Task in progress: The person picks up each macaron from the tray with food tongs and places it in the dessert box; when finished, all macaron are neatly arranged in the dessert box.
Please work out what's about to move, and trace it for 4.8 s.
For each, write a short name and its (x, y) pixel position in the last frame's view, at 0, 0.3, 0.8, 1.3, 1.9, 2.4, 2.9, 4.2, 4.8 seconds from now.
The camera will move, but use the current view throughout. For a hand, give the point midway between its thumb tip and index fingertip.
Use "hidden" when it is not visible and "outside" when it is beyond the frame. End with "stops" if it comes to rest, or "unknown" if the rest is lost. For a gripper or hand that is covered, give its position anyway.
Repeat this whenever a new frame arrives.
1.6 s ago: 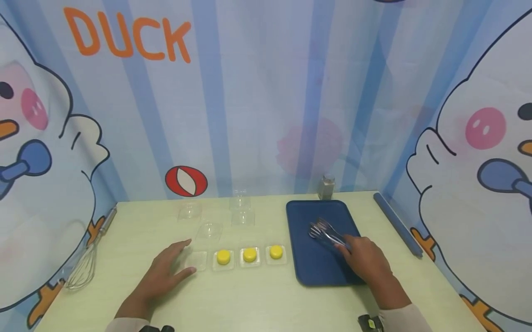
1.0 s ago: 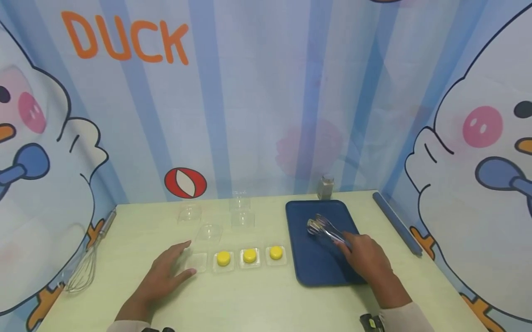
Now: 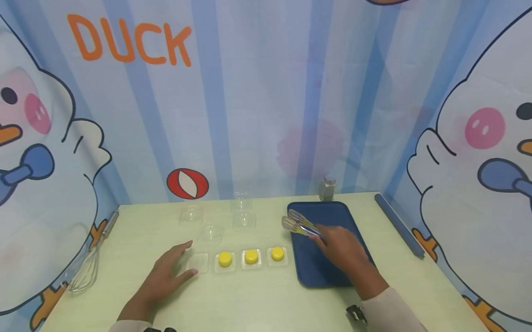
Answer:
metal food tongs: (312, 231) (296, 231) (269, 238) (246, 243) (223, 251) (219, 254) (217, 256) (221, 254) (253, 242)
right hand: (309, 227) (295, 227) (270, 235) (251, 241) (231, 248) (228, 254) (226, 254) (231, 254) (257, 242)

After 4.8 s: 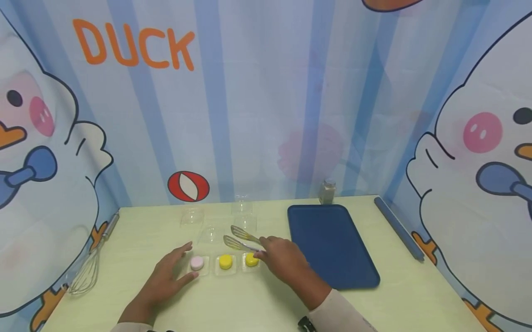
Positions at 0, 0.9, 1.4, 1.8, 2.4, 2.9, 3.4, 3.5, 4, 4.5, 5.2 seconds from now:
metal food tongs: (254, 244) (313, 237) (347, 235) (366, 234) (377, 237) (379, 241) (378, 244) (378, 244) (380, 246) (383, 251) (383, 251)
left hand: (200, 250) (200, 250) (200, 250) (201, 249) (200, 250) (200, 250) (200, 250) (200, 250) (201, 250) (196, 244) (220, 223)
right hand: (258, 244) (309, 231) (340, 231) (357, 230) (368, 235) (370, 239) (369, 240) (368, 239) (370, 236) (354, 227) (300, 219)

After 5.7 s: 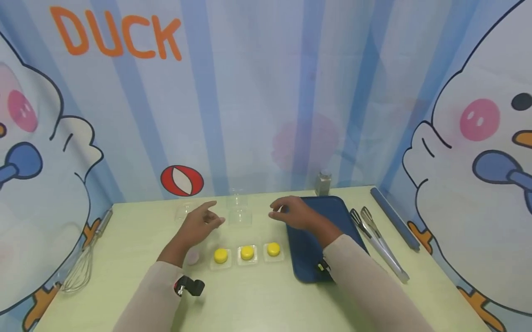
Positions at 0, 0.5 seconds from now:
right hand: (269, 208) (256, 208)

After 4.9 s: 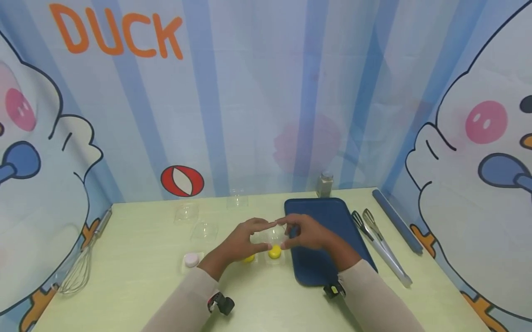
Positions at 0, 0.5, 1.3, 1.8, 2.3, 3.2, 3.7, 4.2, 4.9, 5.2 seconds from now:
clear plastic dome lid: (274, 235) (277, 245) (275, 248) stops
left hand: (273, 229) (275, 238) (272, 242) (271, 242) (270, 243) (270, 243) (262, 239) (244, 227) (215, 222) (206, 222)
right hand: (277, 229) (279, 238) (278, 242) (278, 242) (278, 242) (278, 242) (279, 240) (270, 234) (252, 225) (241, 225)

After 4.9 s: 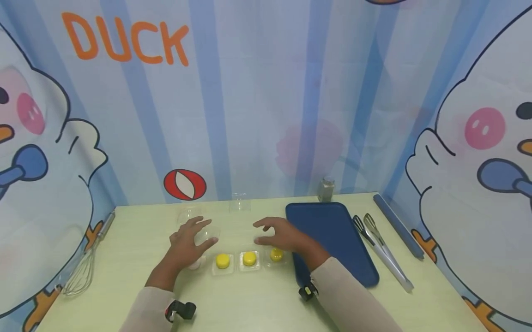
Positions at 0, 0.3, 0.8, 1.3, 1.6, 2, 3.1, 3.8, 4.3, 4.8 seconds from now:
clear plastic dome lid: (208, 233) (208, 233) (208, 233) (208, 233) (208, 233) (209, 234) (216, 227) (222, 229) (229, 230) (235, 232)
left hand: (217, 225) (209, 225) (205, 225) (204, 225) (204, 225) (205, 225) (211, 221) (217, 219) (223, 221) (229, 223)
right hand: (254, 228) (243, 228) (230, 228) (225, 228) (222, 229) (219, 229) (227, 220) (236, 221) (242, 224) (247, 224)

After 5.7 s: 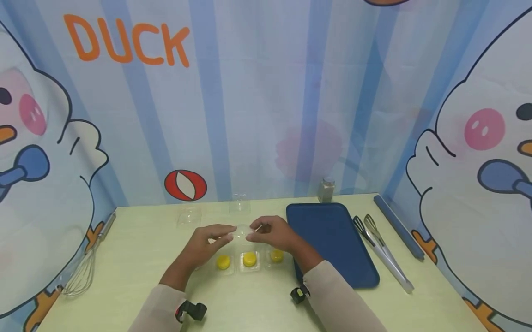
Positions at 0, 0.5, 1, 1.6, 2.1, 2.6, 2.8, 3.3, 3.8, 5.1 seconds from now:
clear plastic dome lid: (242, 234) (246, 242) (249, 247) (249, 254) stops
left hand: (237, 228) (241, 236) (244, 241) (244, 247) (244, 248) (244, 250) (244, 250) (244, 251) (244, 251) (235, 223)
right hand: (249, 228) (251, 237) (253, 242) (254, 247) (254, 249) (255, 250) (255, 250) (256, 251) (256, 251) (250, 225)

